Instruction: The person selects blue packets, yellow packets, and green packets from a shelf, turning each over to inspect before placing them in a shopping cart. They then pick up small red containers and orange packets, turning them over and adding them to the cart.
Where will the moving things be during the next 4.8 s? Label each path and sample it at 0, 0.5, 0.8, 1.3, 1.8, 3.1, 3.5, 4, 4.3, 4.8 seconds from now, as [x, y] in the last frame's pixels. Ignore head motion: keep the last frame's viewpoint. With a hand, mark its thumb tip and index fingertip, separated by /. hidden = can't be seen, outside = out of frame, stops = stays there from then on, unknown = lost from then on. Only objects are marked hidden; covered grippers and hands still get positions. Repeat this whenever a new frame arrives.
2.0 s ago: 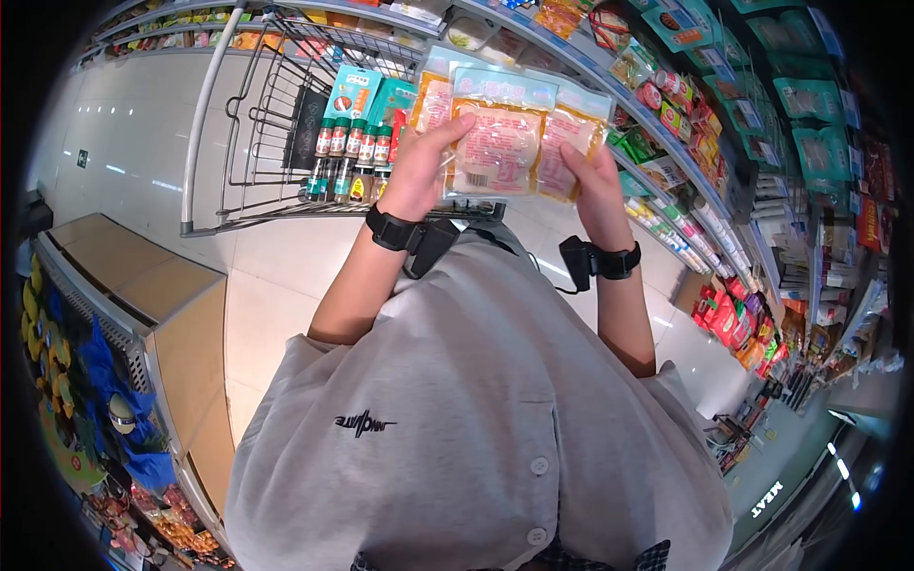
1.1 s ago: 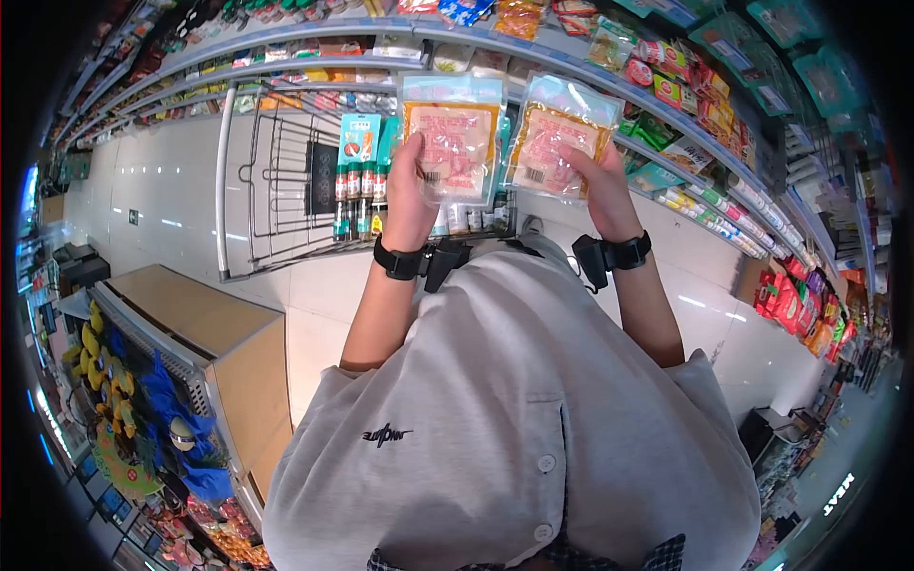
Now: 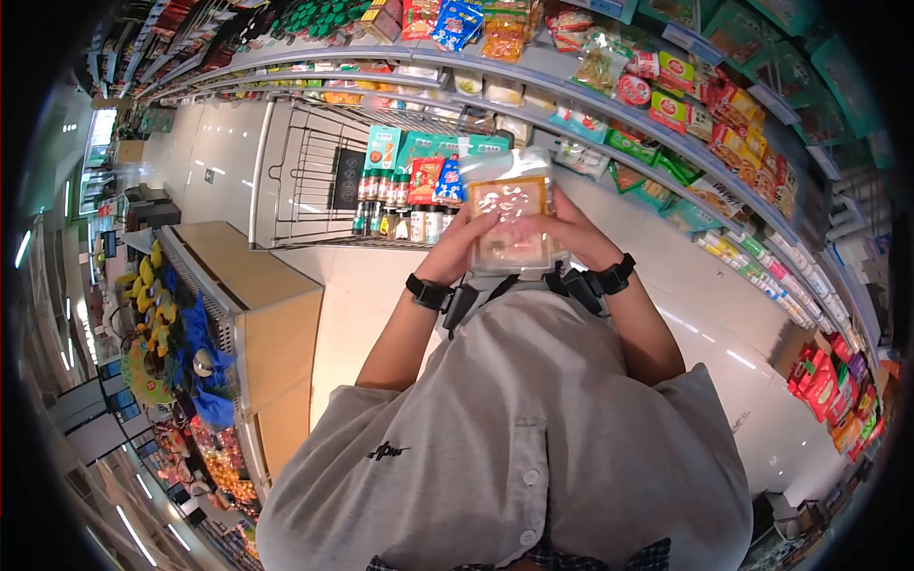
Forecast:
yellow food packets: [510, 211] [420, 185] [456, 167] [464, 173] [480, 167] [472, 171] stops
green-edged pickled pepper packet: [601, 61] [601, 61] [601, 61] [601, 61] [601, 61] [601, 61] [580, 54] [551, 46] [493, 90] [422, 131]
left hand: [490, 213]/[501, 198] [437, 207]/[415, 188] [467, 201]/[452, 174] [458, 170]/[469, 170] [483, 182]/[473, 179] [535, 67]/[538, 65] [598, 78]/[583, 68] [545, 42]/[541, 41] [481, 87]/[487, 83] [404, 138]/[414, 132]
right hand: [522, 221]/[523, 183] [429, 208]/[438, 183] [457, 175]/[469, 173] [469, 170]/[475, 171] [466, 191]/[479, 174] [607, 83]/[607, 78] [604, 83]/[602, 75] [601, 63]/[593, 60] [587, 47]/[596, 40] [587, 43]/[612, 36]

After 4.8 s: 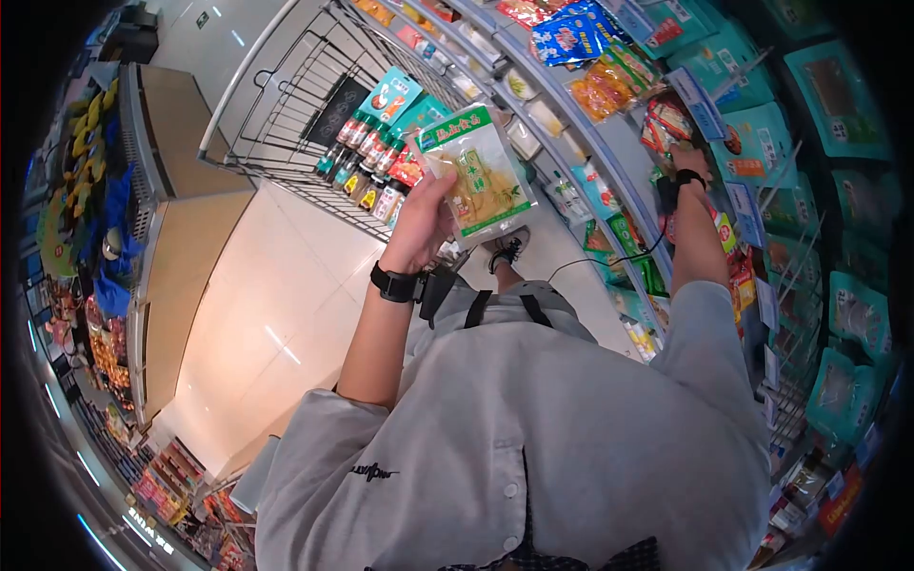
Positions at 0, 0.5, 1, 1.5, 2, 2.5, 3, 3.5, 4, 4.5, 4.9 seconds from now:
green-edged pickled pepper packet: [476, 174] [444, 183] [412, 166] [394, 155] [358, 206] [417, 310] [415, 298] [253, 197] [205, 128] [194, 130] [198, 127]
green-edged pickled pepper packet: hidden hidden [674, 175] [575, 190] [426, 223] [464, 274] [493, 314] [403, 222] [326, 198] [298, 207] [288, 192]
left hand: [453, 173]/[463, 162] [417, 177]/[431, 167] [385, 160]/[401, 147] [378, 164]/[397, 141] [354, 215]/[370, 180] [383, 311]/[404, 279] [387, 293]/[402, 269] [225, 189]/[240, 131] [178, 107]/[253, 100] [157, 114]/[248, 90] [166, 107]/[236, 86]
right hand: [668, 145]/[691, 152] [690, 155]/[691, 163] [680, 185]/[678, 192] [601, 207]/[597, 194] [448, 234]/[441, 198] [443, 316]/[440, 272] [497, 333]/[489, 300] [405, 240]/[420, 206] [354, 203]/[315, 158] [322, 227]/[309, 165] [312, 220]/[299, 157]

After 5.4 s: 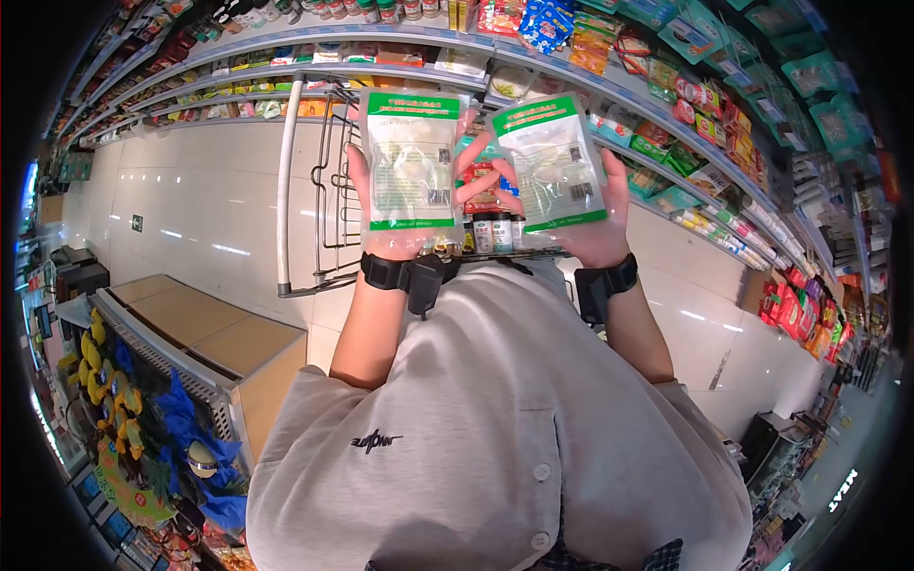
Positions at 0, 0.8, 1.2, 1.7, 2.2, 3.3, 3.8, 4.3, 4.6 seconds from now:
green-edged pickled pepper packet: [413, 163] [406, 180] [417, 167] [436, 157] [469, 162] [438, 202] [408, 158] [429, 155] [429, 155]
green-edged pickled pepper packet: [550, 164] [566, 172] [538, 166] [537, 158] [454, 166] [436, 191] [416, 148] hidden hidden
metal shopping cart: [421, 186] [421, 186] [421, 186] [421, 186] [421, 186] [421, 186] [421, 186] [421, 186] [443, 189]
left hand: [346, 144]/[446, 105] [335, 181]/[418, 130] [357, 151]/[426, 129] [418, 161]/[396, 119] [429, 174]/[432, 141] [416, 182]/[411, 169] [415, 163]/[411, 155] [342, 154]/[346, 137] [272, 175]/[270, 173]
right hand: [607, 153]/[532, 138] [613, 185]/[550, 135] [580, 151]/[527, 148] [568, 143]/[527, 130] [456, 177]/[450, 130] [437, 194]/[432, 186] [420, 164]/[418, 162] [484, 231]/[482, 229] [526, 270]/[523, 263]

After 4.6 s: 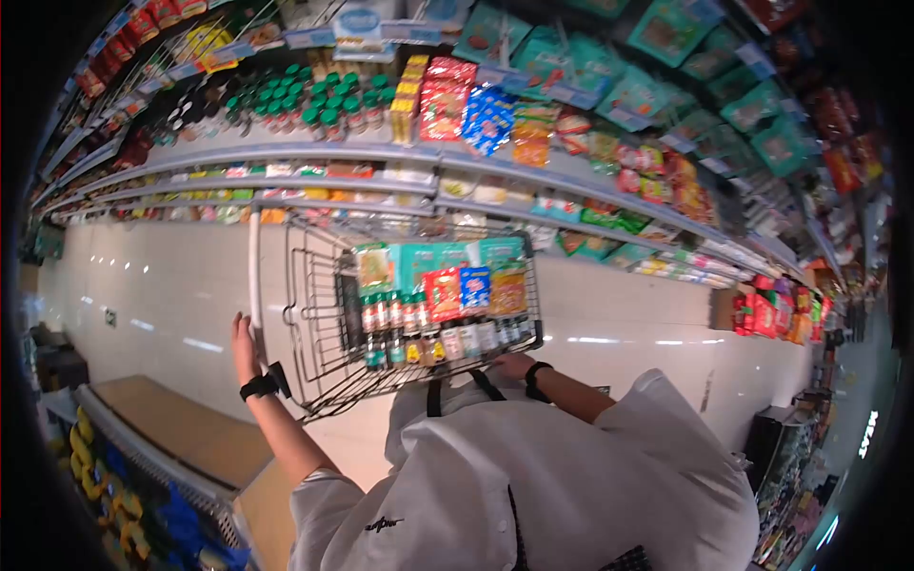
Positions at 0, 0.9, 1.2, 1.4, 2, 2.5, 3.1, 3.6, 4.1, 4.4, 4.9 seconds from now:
small red sauce cup: [628, 181] [628, 181] [628, 181] [628, 181] [633, 179] [641, 225] [634, 303] [591, 380] [645, 341] [676, 345] [696, 321]
left hand: [246, 316]/[242, 310] [287, 295]/[262, 292] [303, 297]/[276, 292] [376, 277]/[352, 266] [651, 210]/[642, 206] [662, 215]/[655, 220] [667, 338]/[643, 281] [621, 413]/[601, 335] [654, 395]/[648, 334] [684, 367]/[712, 324] [711, 349]/[730, 313]
right hand: [496, 371]/[492, 363] [535, 326]/[532, 322] [593, 277]/[589, 272] [633, 218]/[643, 204] [644, 169]/[653, 155] [672, 242]/[680, 224] [641, 326]/[661, 275] [599, 430]/[607, 378] [671, 371]/[654, 336] [715, 354]/[693, 343] [733, 330]/[712, 317]

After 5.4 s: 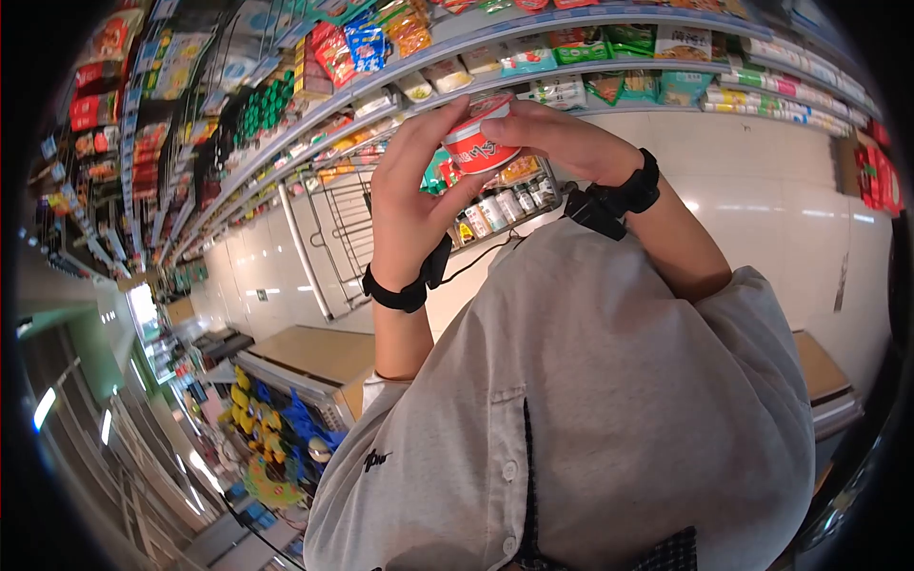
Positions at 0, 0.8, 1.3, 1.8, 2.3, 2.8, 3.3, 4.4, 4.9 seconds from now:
small red sauce cup: [481, 137] [482, 140] [511, 130] [517, 145] [498, 162] [475, 168] [420, 220] [407, 245] [418, 172]
left hand: [488, 179]/[462, 102] [502, 173]/[412, 95] [530, 160]/[486, 112] [528, 188]/[498, 132] [518, 202]/[477, 152] [495, 194]/[454, 139] [437, 239]/[388, 195] [401, 261]/[394, 233] [427, 179]/[412, 168]
right hand: [491, 120]/[461, 128] [494, 79]/[455, 119] [537, 80]/[498, 111] [535, 99]/[497, 138] [512, 115]/[486, 162] [492, 128]/[469, 181] [427, 198]/[414, 221] [412, 260]/[413, 235] [421, 174]/[424, 176]

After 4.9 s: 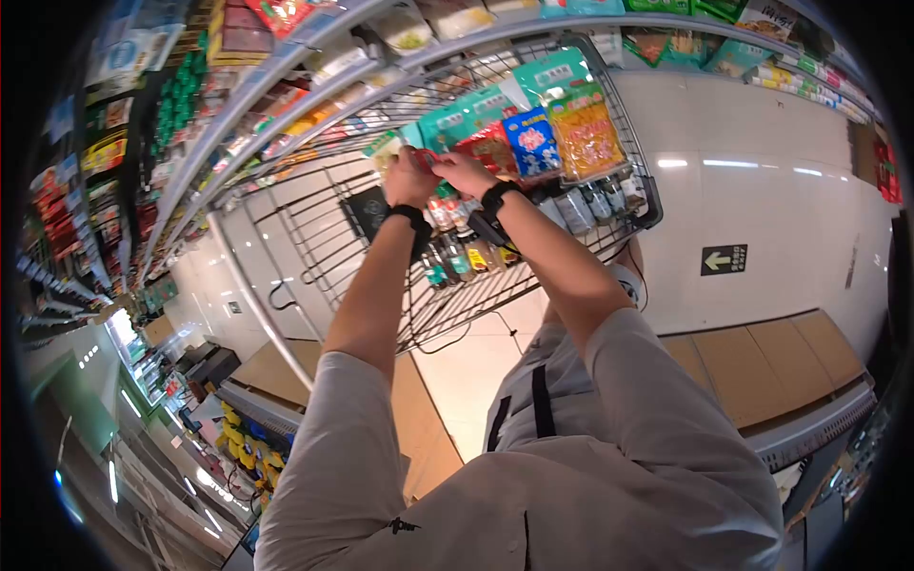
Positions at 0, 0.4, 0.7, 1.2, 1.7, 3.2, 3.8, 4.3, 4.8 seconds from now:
small red sauce cup: outside outside outside outside hidden [311, 480] outside hidden hidden
left hand: [441, 172]/[414, 156] [430, 158]/[404, 142] [549, 116]/[539, 77] outside unknown
right hand: [435, 166]/[437, 168] [543, 160]/[537, 161] [723, 33]/[701, 26] outside unknown

